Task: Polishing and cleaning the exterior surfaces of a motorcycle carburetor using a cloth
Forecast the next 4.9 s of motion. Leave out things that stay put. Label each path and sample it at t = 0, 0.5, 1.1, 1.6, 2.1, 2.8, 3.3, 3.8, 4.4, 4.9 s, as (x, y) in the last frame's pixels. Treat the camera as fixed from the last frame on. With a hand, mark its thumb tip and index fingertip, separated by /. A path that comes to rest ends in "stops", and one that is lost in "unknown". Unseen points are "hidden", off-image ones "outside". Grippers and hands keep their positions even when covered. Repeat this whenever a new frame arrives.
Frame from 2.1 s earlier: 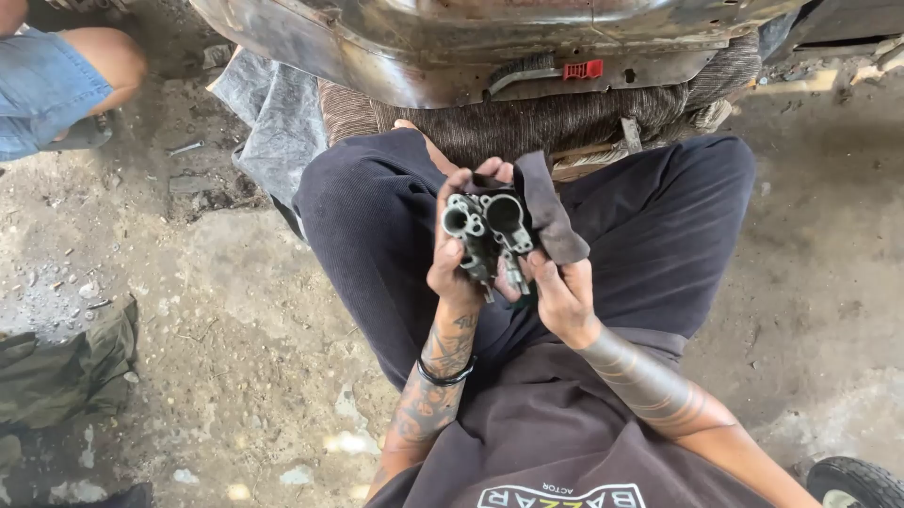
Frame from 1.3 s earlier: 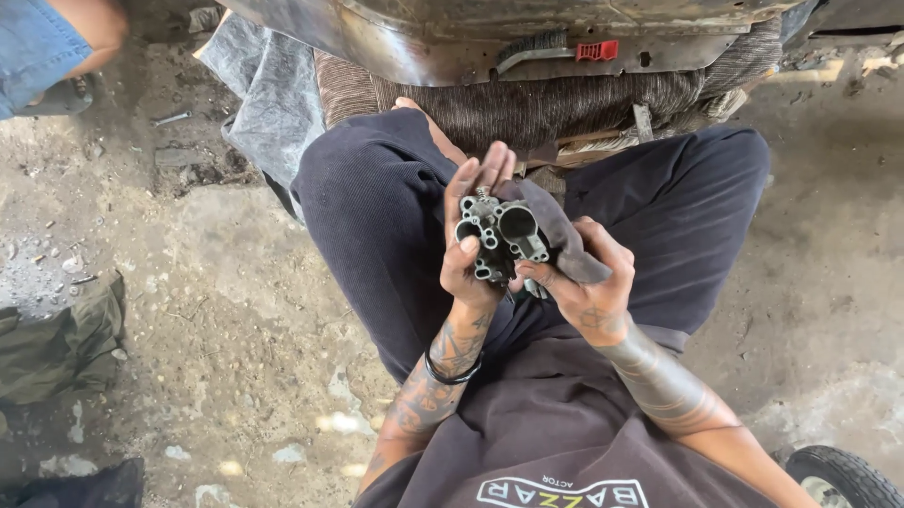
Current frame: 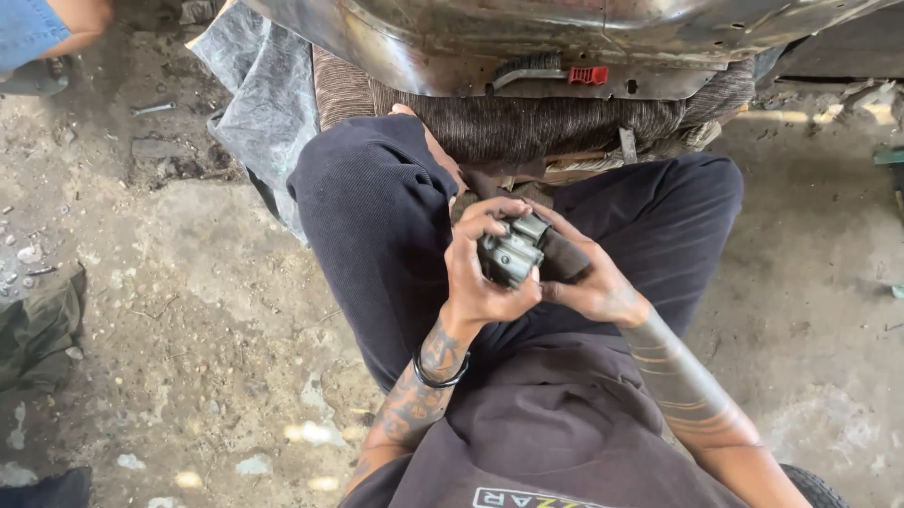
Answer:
metal carburetor: (513, 248) (515, 241) (516, 237) (492, 227) (515, 244) (493, 230) (503, 237) (497, 231) (490, 231) (482, 231)
dark gray cloth: (559, 254) (556, 249) (564, 238) (549, 243) (565, 275) (681, 228) (560, 258) (616, 274) (523, 289) (620, 269)
left hand: (540, 261)/(503, 235) (541, 252)/(508, 229) (550, 249)/(510, 224) (516, 246)/(466, 216) (534, 262)/(501, 222) (474, 229)/(462, 194) (529, 248)/(483, 220) (475, 220)/(464, 198) (472, 222)/(455, 206) (452, 219)/(450, 198)
right hand: (524, 308)/(512, 248) (529, 278)/(521, 213) (544, 262)/(523, 199) (509, 289)/(512, 221) (522, 301)/(546, 223) (676, 215)/(664, 203) (535, 270)/(531, 241) (582, 236)/(592, 248) (504, 279)/(513, 247) (590, 248)/(594, 247)

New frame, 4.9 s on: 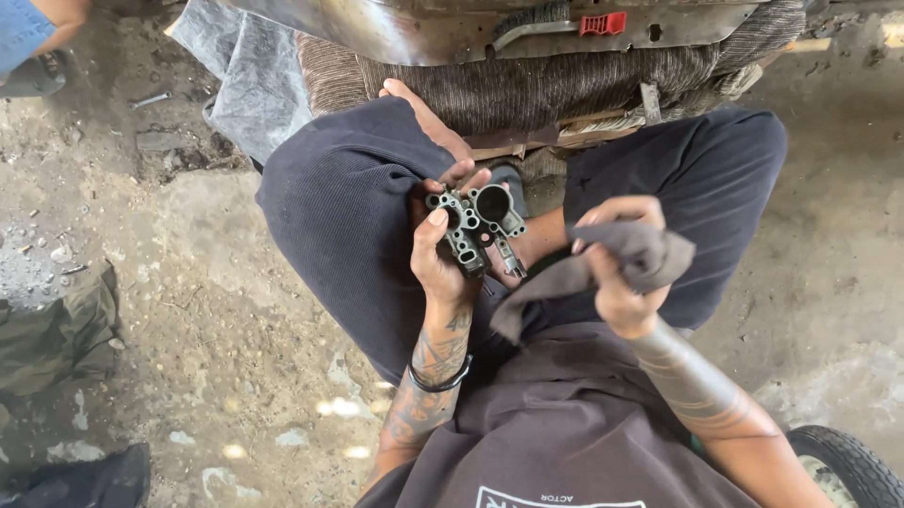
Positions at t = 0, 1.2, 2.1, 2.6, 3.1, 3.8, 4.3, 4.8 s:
metal carburetor: (475, 223) (505, 236) (592, 225) (492, 186) (434, 210) (453, 160) (508, 141) (394, 164)
dark gray cloth: (621, 260) (557, 297) (658, 246) (496, 283) (625, 283) (692, 205) outside (459, 219)
left hand: (443, 213)/(440, 189) (515, 236)/(478, 209) (567, 240)/(563, 178) (458, 200)/(477, 171) (387, 202)/(406, 182) (388, 148)/(402, 99) (451, 134)/(467, 88) (330, 161)/(361, 137)
right hand: (589, 239)/(594, 237) (528, 285)/(523, 273) (598, 243)/(628, 199) (504, 333)/(482, 225) (624, 305)/(582, 267) (724, 258)/(700, 224) (754, 104)/(750, 31) (481, 252)/(433, 211)

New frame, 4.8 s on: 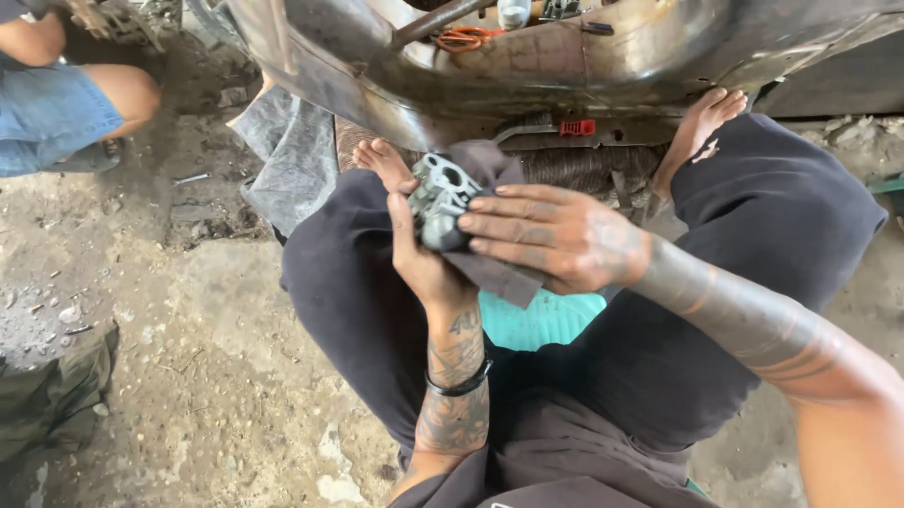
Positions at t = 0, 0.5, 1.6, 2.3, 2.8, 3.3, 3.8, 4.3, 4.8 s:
metal carburetor: (445, 200) (484, 183) (454, 227) (456, 223) (460, 235) (468, 232) (478, 227) stops
dark gray cloth: (497, 240) (516, 254) (542, 204) (520, 252) (516, 266) (524, 265) (527, 251) stops
left hand: (398, 196)/(421, 180) (458, 194)/(465, 185) (408, 231)/(413, 218) (433, 249)/(444, 222) (468, 295)/(456, 240) (467, 297)/(461, 235) (498, 285)/(470, 233) (498, 280)/(474, 235) (511, 286)/(469, 233)
right hand: (515, 265)/(476, 235) (534, 222)/(495, 188) (522, 201)/(521, 181) (500, 224)/(490, 221) (487, 261)/(456, 185) (508, 262)/(463, 204) (501, 246)/(461, 194) (518, 250)/(468, 195) (490, 258)/(460, 190)

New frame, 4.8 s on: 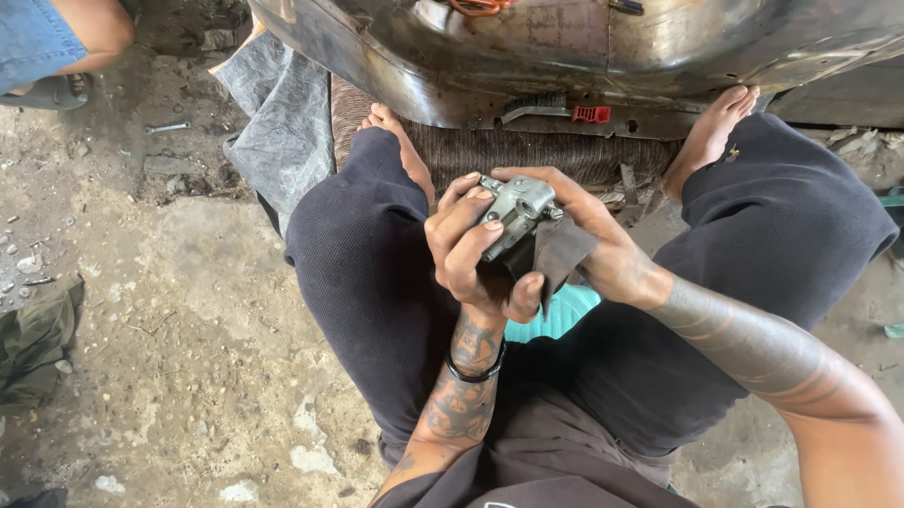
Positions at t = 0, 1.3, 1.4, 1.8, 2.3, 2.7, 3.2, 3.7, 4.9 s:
dark gray cloth: (559, 251) (556, 257) (559, 264) (547, 263) (578, 241) (577, 244) (564, 252) (540, 262) (563, 264)
left hand: (549, 283)/(506, 223) (538, 289)/(500, 233) (541, 296)/(479, 234) (507, 252)/(473, 185) (492, 242)/(468, 188) (501, 233)/(471, 191) (522, 230)/(471, 198) (470, 235)/(475, 190) (494, 281)/(466, 216)
right hand: (524, 251)/(496, 176) (538, 245)/(502, 178) (537, 254)/(500, 182) (535, 249)/(521, 183) (584, 241)/(512, 176) (546, 234)/(512, 170) (542, 247)/(510, 175) (528, 252)/(504, 162) (514, 282)/(505, 189)

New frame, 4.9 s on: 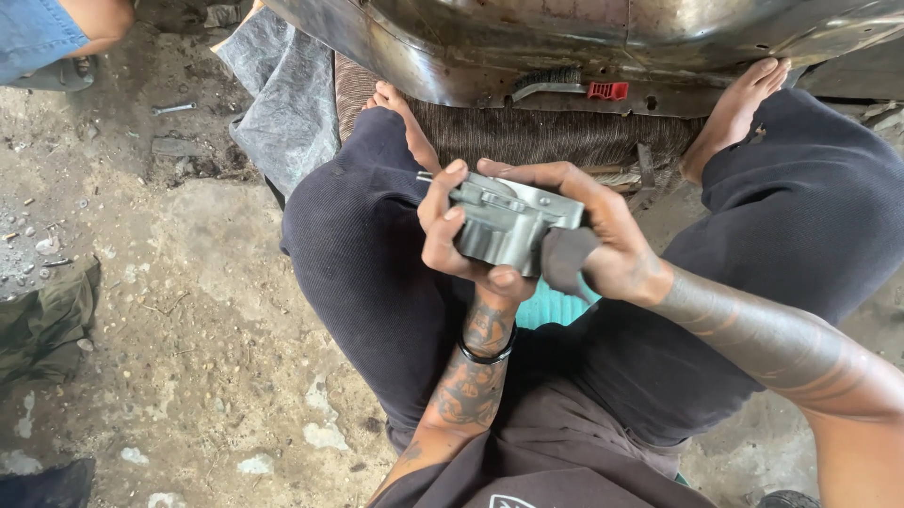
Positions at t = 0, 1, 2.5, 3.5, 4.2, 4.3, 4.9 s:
metal carburetor: (511, 222) (517, 208) (501, 202) (502, 202) (506, 204) (505, 203) (510, 212)
dark gray cloth: (568, 260) (557, 271) (562, 243) (705, 129) (578, 214) (573, 213) (566, 218)
left hand: (494, 278)/(464, 209) (492, 230)/(415, 155) (532, 221)/(433, 161) (490, 208)/(410, 147) (539, 219)/(453, 186) (537, 217)/(446, 186) (538, 229)/(452, 207)
right hand: (516, 278)/(506, 180) (545, 248)/(537, 180) (547, 250)/(556, 188) (703, 100)/(705, 75) (595, 221)/(560, 190) (589, 223)/(555, 188) (560, 218)/(569, 192)

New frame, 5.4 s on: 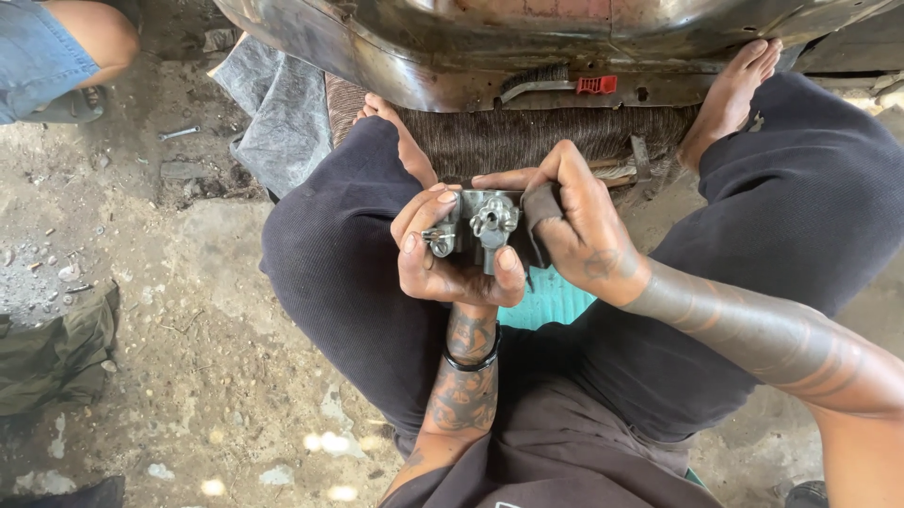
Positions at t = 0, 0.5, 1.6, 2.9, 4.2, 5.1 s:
metal carburetor: (477, 227) (477, 226) (471, 223) (506, 230) (474, 213) (479, 211)
dark gray cloth: (538, 219) (542, 210) (547, 218) (556, 203) (570, 205) (584, 194)
left hand: (503, 245)/(416, 230) (503, 243)/(416, 229) (497, 242)/(406, 228) (535, 246)/(457, 235) (472, 227)/(386, 202) (473, 227)/(387, 195)
right hand: (536, 195)/(540, 193) (533, 211)/(547, 192) (546, 214)/(547, 194) (560, 201)/(563, 180) (575, 163)/(573, 186) (572, 169)/(583, 183)

